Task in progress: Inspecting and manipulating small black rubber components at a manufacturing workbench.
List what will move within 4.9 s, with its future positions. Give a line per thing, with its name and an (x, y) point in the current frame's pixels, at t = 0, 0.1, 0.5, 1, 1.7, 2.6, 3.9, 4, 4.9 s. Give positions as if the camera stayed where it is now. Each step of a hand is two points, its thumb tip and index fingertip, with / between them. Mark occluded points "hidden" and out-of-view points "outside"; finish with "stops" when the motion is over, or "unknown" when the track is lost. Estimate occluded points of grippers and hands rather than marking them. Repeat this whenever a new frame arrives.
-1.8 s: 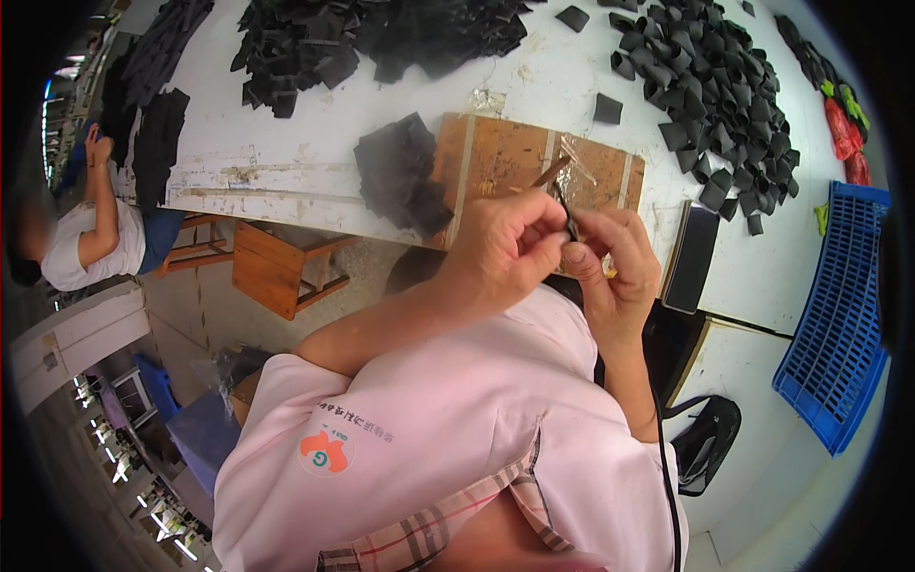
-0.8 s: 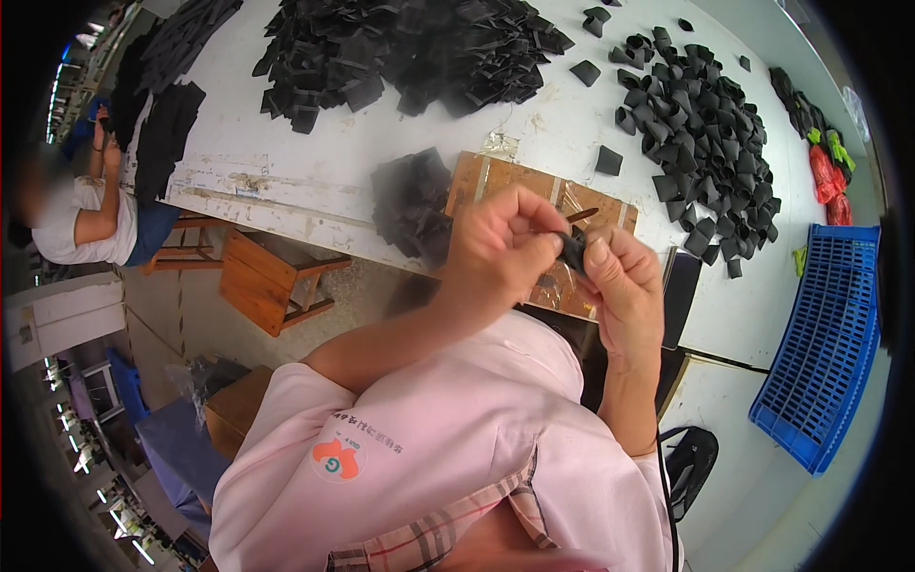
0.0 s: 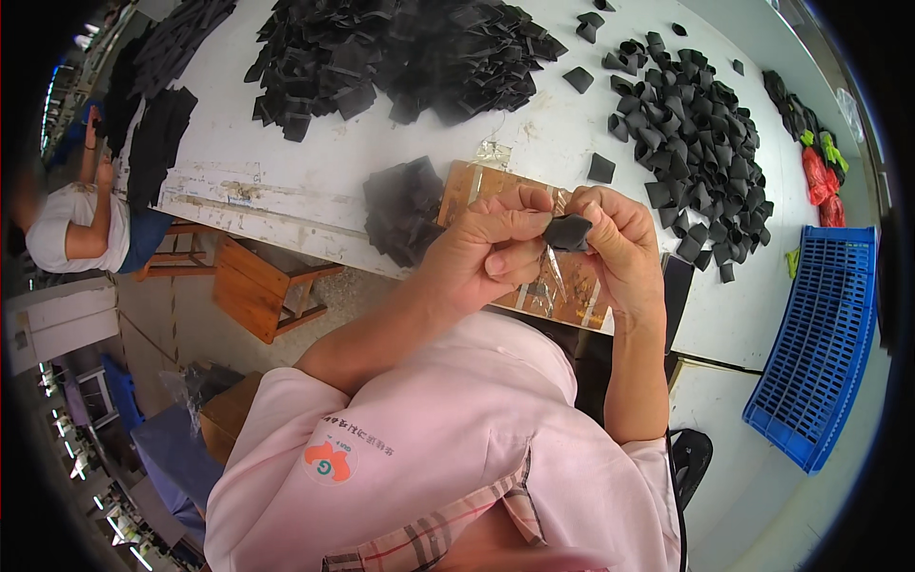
left hand: (538, 219)/(540, 207) (539, 221)/(541, 208) (555, 220)/(561, 190) (541, 213)/(546, 202) (559, 236)/(560, 221) (567, 239)/(562, 227) (385, 184)/(381, 176) (388, 183)/(384, 174) (478, 220)/(476, 217)
right hand: (590, 202)/(580, 233) (591, 203)/(581, 236) (591, 215)/(589, 224) (547, 258)/(583, 224) (578, 236)/(577, 224) (586, 230)/(591, 224) (488, 294)/(488, 290) (486, 295)/(487, 291) (502, 274)/(513, 261)

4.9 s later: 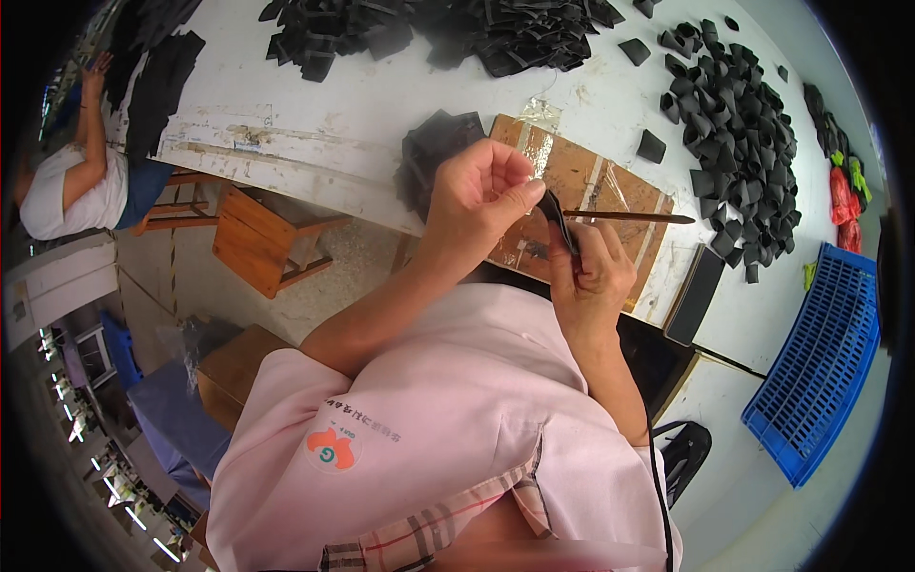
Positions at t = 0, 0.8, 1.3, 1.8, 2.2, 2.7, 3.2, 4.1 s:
small black rubber sleeve: (558, 222) (599, 235) (602, 225) (622, 255) (630, 225) (643, 220) (632, 192) (625, 199)
left hand: (536, 184)/(533, 180) (595, 257)/(593, 249) (589, 232)/(590, 229) (603, 235)/(614, 222) (590, 195)/(622, 174) (633, 189)/(649, 138) (596, 161)/(607, 161) (600, 186)/(599, 184)
right hand: (549, 246)/(565, 234) (595, 245)/(611, 228) (605, 248)/(611, 241) (659, 251)/(641, 271) (665, 192)/(645, 226) (671, 207)/(668, 205) (636, 216)/(649, 209) (642, 234)/(656, 211)

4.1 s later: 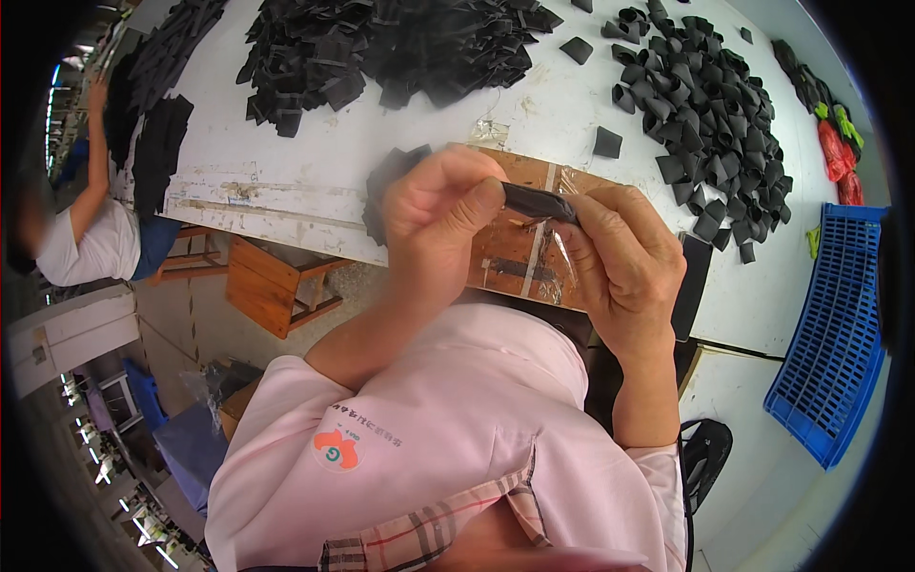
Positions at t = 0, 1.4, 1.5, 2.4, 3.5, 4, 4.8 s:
small black rubber sleeve: (538, 203) (680, 172) (731, 117) hidden hidden hidden hidden
small black rubber sleeve: hidden hidden hidden (521, 242) (536, 257) (545, 268) (500, 234)
left hand: (500, 196)/(503, 195) (395, 157)/(389, 154) (401, 157)/(394, 152) (491, 217)/(499, 216) (523, 258)/(521, 257) (534, 256)/(529, 258) (564, 492)/(559, 489)
right hand: (573, 234)/(575, 207) (686, 176)/(679, 140) (765, 156)/(759, 130) (527, 231)/(522, 222) (543, 252)/(553, 238) (558, 254)/(557, 260) (616, 356)/(607, 356)

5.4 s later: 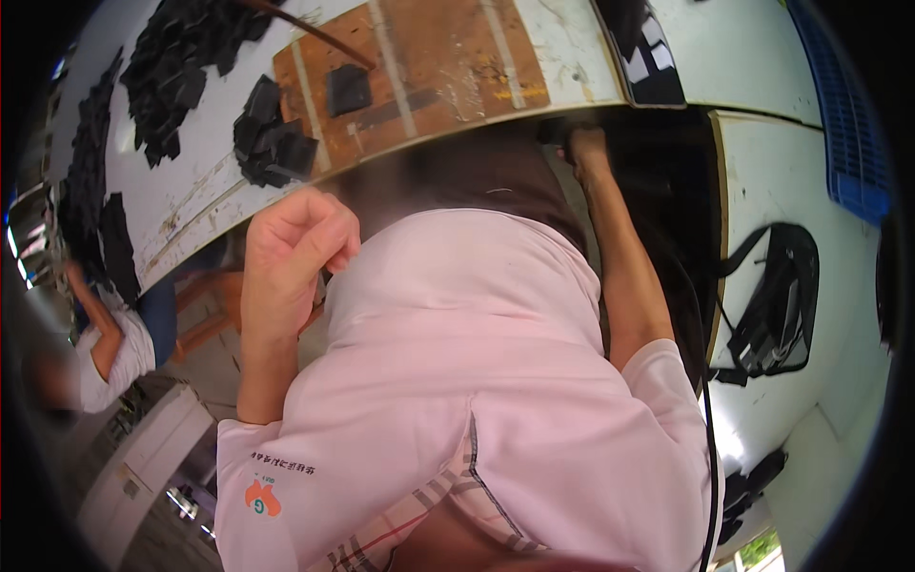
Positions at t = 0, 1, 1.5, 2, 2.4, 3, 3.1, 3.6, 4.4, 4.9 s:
small black rubber sleeve: (349, 89) (349, 89) (349, 89) (349, 89) (349, 89) (349, 89) (349, 89) (349, 89) (355, 71) (390, 89)
small black rubber sleeve: hidden (281, 118) (386, 100) (370, 73) (348, 53) outside outside outside hidden hidden
left hand: (343, 219)/(341, 239) (266, 118)/(271, 115) (349, 112)/(364, 104) (363, 79)/(358, 82) (333, 62)/(330, 46) outside outside (195, 4)/outside (376, 77)/(350, 56) (394, 110)/(395, 99)
right hand: (570, 118)/(567, 120) (389, 157)/(388, 108) (397, 55)/(396, 75) (383, 78)/(381, 62) (363, 25)/(363, 35) outside outside outside outside (413, 47)/(388, 88)

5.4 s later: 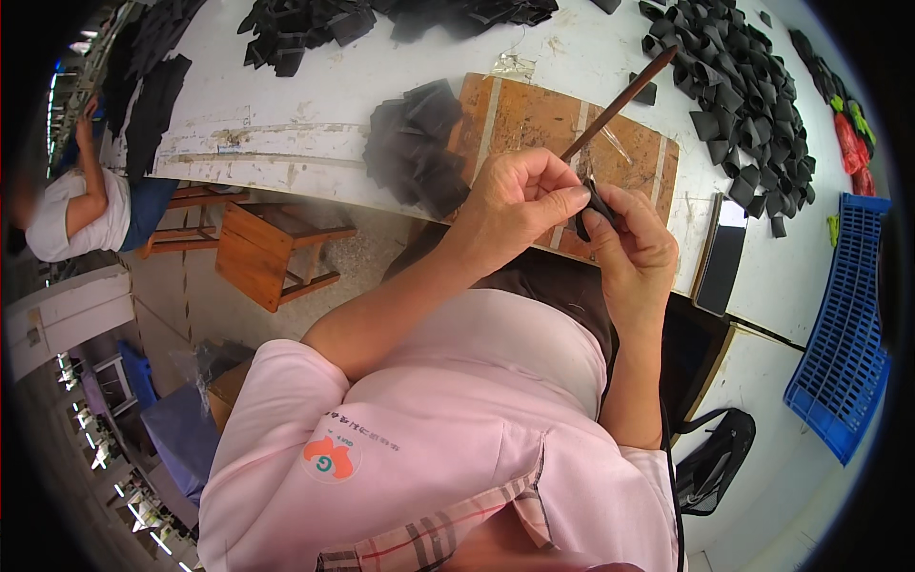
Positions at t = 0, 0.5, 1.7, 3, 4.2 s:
small black rubber sleeve: (593, 209) (591, 214) (571, 200) (630, 93) (678, 85)
left hand: (581, 191)/(580, 191) (569, 203)/(577, 197) (556, 202)/(556, 198) (595, 65)/(588, 15) (644, 78)/(662, 70)
right hand: (590, 215)/(592, 192) (599, 213)/(585, 193) (579, 208)/(601, 193) (663, 82)/(639, 96) (631, 103)/(640, 85)

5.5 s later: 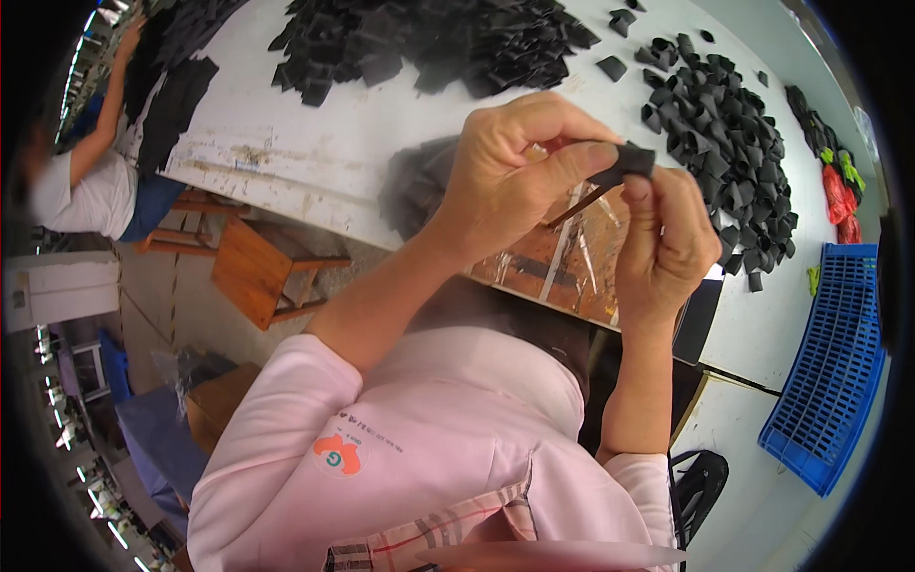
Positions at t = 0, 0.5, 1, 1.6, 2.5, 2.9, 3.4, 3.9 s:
small black rubber sleeve: hidden (452, 159) (520, 236) (526, 255) (543, 252) (634, 193) (631, 168) (608, 141)
left hand: (593, 152)/(601, 149) (452, 170)/(435, 148) (506, 230)/(513, 219) (509, 245)/(510, 243) (529, 248)/(533, 229) (588, 172)/(600, 154) (622, 160)/(637, 115) (569, 110)/(579, 103)
right hand: (628, 173)/(635, 175) (637, 210)/(612, 208) (546, 217)/(516, 227) (543, 239)/(537, 230) (564, 249)/(560, 248) (665, 155)/(646, 198) (638, 180)/(658, 166) (625, 170)/(644, 163)

